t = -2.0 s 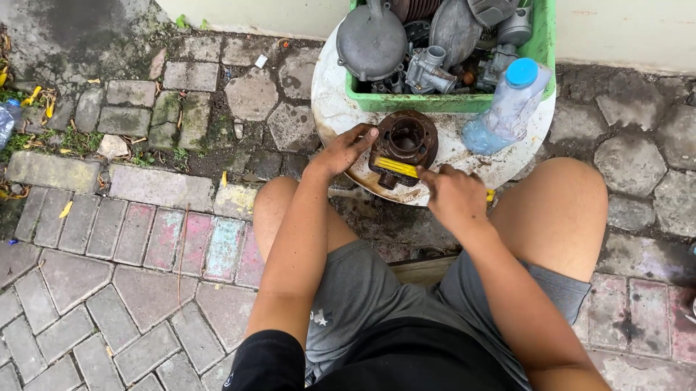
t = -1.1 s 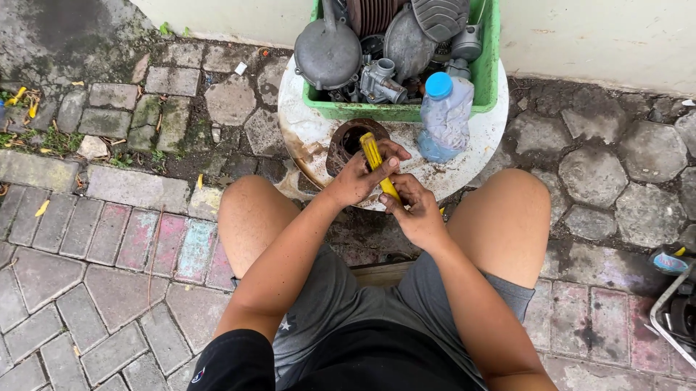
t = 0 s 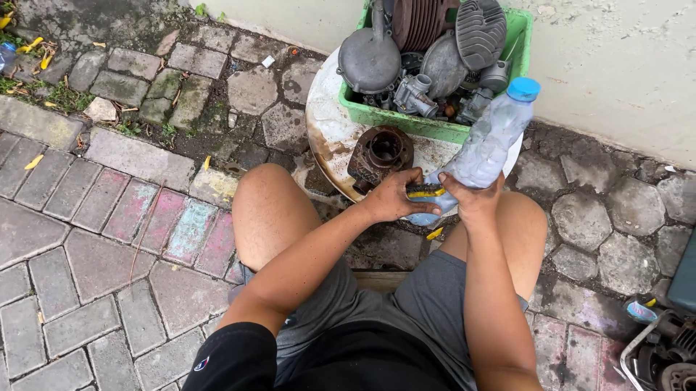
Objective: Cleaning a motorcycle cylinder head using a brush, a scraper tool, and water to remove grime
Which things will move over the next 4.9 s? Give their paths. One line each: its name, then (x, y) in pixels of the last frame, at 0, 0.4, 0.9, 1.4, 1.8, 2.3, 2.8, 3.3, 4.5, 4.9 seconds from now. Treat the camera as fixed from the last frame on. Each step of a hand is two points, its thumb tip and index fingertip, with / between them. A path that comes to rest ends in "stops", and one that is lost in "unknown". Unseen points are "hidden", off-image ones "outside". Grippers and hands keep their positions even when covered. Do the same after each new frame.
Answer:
yellow wire brush: (424, 194) (410, 203) (360, 192) (328, 158) (327, 159) (343, 153) (337, 158) (356, 172) (373, 233) (325, 159)
crumpled plastic bottle with blue cap: (478, 155) (469, 174) (478, 179) (471, 156) (571, 171) (581, 199) (566, 180) (451, 184) (425, 204) (544, 181)
left hand: (439, 205)/(414, 192) (420, 212)/(401, 196) (384, 198)/(365, 187) (335, 135)/(334, 145) (334, 130)/(334, 141) (347, 124)/(346, 135) (346, 130)/(342, 141) (372, 148)/(367, 161) (355, 230)/(401, 162) (360, 151)/(351, 122)
right hand: (443, 183)/(478, 157) (459, 172)/(531, 101) (502, 169)/(590, 122) (538, 144)/(568, 124) (611, 172)/(603, 168) (626, 180)/(630, 165) (621, 170)/(621, 162) (498, 158)/(539, 128) (414, 166)/(422, 147) (496, 179)/(506, 153)

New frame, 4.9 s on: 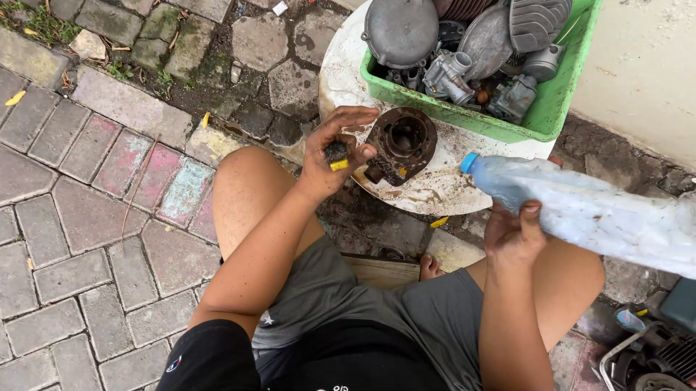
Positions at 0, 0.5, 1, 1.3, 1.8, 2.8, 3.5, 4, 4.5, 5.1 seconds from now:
yellow wire brush: (338, 161) (384, 148) (384, 141) (386, 140) (459, 185) (447, 206) (445, 214) (448, 198) (451, 202) (458, 206)
crumpled plastic bottle with blue cap: (587, 212) (543, 184) (556, 164) (553, 160) (529, 165) (521, 201) (513, 211) (509, 213) (496, 215) (501, 222)
left hand: (380, 155)/(374, 120) (411, 135)/(411, 119) (408, 131)/(407, 117) (409, 131)/(408, 117) (473, 186)/(460, 176) (464, 177)/(452, 169) (475, 190)/(454, 196) (488, 194)/(465, 178) (486, 200)/(460, 183) (491, 202)/(464, 195)
right hand: (532, 203)/(548, 172) (541, 168)/(520, 162) (509, 146)/(519, 171) (503, 145)/(519, 158) (504, 145)/(498, 165) (602, 201)/(590, 198) (566, 223)/(569, 226) (551, 222)/(554, 225) (531, 229)/(536, 231) (536, 236)/(547, 242)

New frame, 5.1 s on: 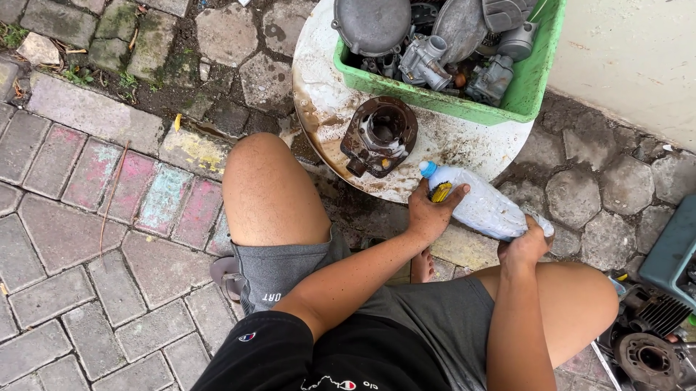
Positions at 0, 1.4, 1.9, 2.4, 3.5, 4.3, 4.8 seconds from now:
yellow wire brush: (440, 192) (440, 193) (444, 190) (426, 200) (426, 201) (430, 198) (432, 205)
crumpled plastic bottle with blue cap: (484, 204) (480, 206) (485, 208) (472, 206) (469, 209) (471, 212) (481, 207)
left hand: (472, 187)/(446, 181) (463, 188)/(441, 181) (473, 186)/(453, 185) (452, 187)/(435, 191) (447, 194)/(431, 194) (453, 193)/(436, 189) (461, 189)/(453, 184)
right hand: (518, 216)/(530, 220) (497, 208)/(520, 202) (510, 211)/(529, 207) (500, 204)/(514, 199) (497, 207)/(507, 200) (503, 214)/(515, 202) (524, 216)/(544, 187)

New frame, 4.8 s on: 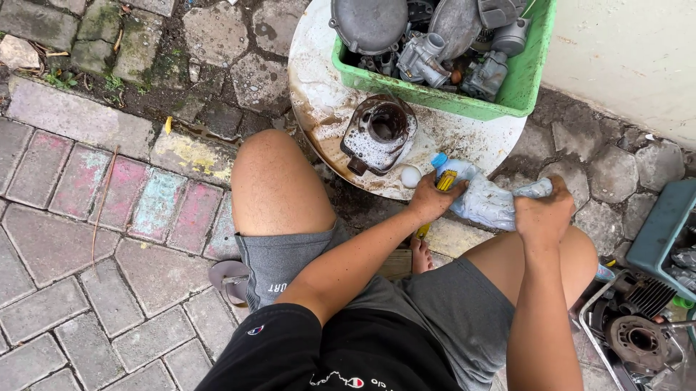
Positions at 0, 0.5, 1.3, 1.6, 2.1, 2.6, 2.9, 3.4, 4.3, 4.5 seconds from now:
yellow wire brush: (437, 199) (435, 210) (483, 134) (477, 124) (438, 92) (410, 162) (404, 187) (401, 174) (397, 183) (393, 194)
crumpled plastic bottle with blue cap: (486, 199) (493, 198) (503, 130) (483, 119) (451, 128) (460, 131) stops
left hand: (466, 181)/(457, 176) (463, 188)/(455, 182) (507, 137)/(523, 101) (492, 117)/(516, 78) (460, 83)/(458, 69) (417, 128)/(427, 130) (365, 104)/(364, 91) (380, 104)/(388, 91) (360, 107)/(382, 88) (324, 107)/(351, 91)
right hand: (528, 206)/(546, 177) (534, 192)/(552, 183) (476, 156)/(532, 124) (470, 151)/(516, 113) (452, 156)/(485, 118) (411, 188)/(418, 160) (407, 209)/(403, 196) (394, 188)/(391, 188) (394, 192)/(393, 192) (396, 216)/(396, 206)

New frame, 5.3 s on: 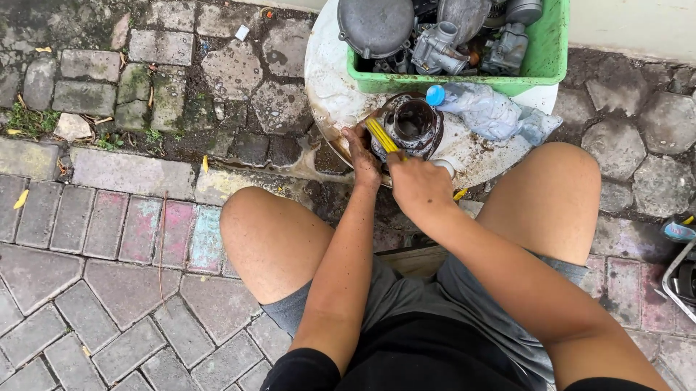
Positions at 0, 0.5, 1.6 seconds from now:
yellow wire brush: (399, 159) (400, 156) (459, 165)
left hand: (341, 134)/(366, 118) (346, 130)/(366, 119) (356, 126)/(360, 116)
right hand: (401, 182)/(403, 182) (414, 179)/(411, 177) (458, 174)/(456, 168)

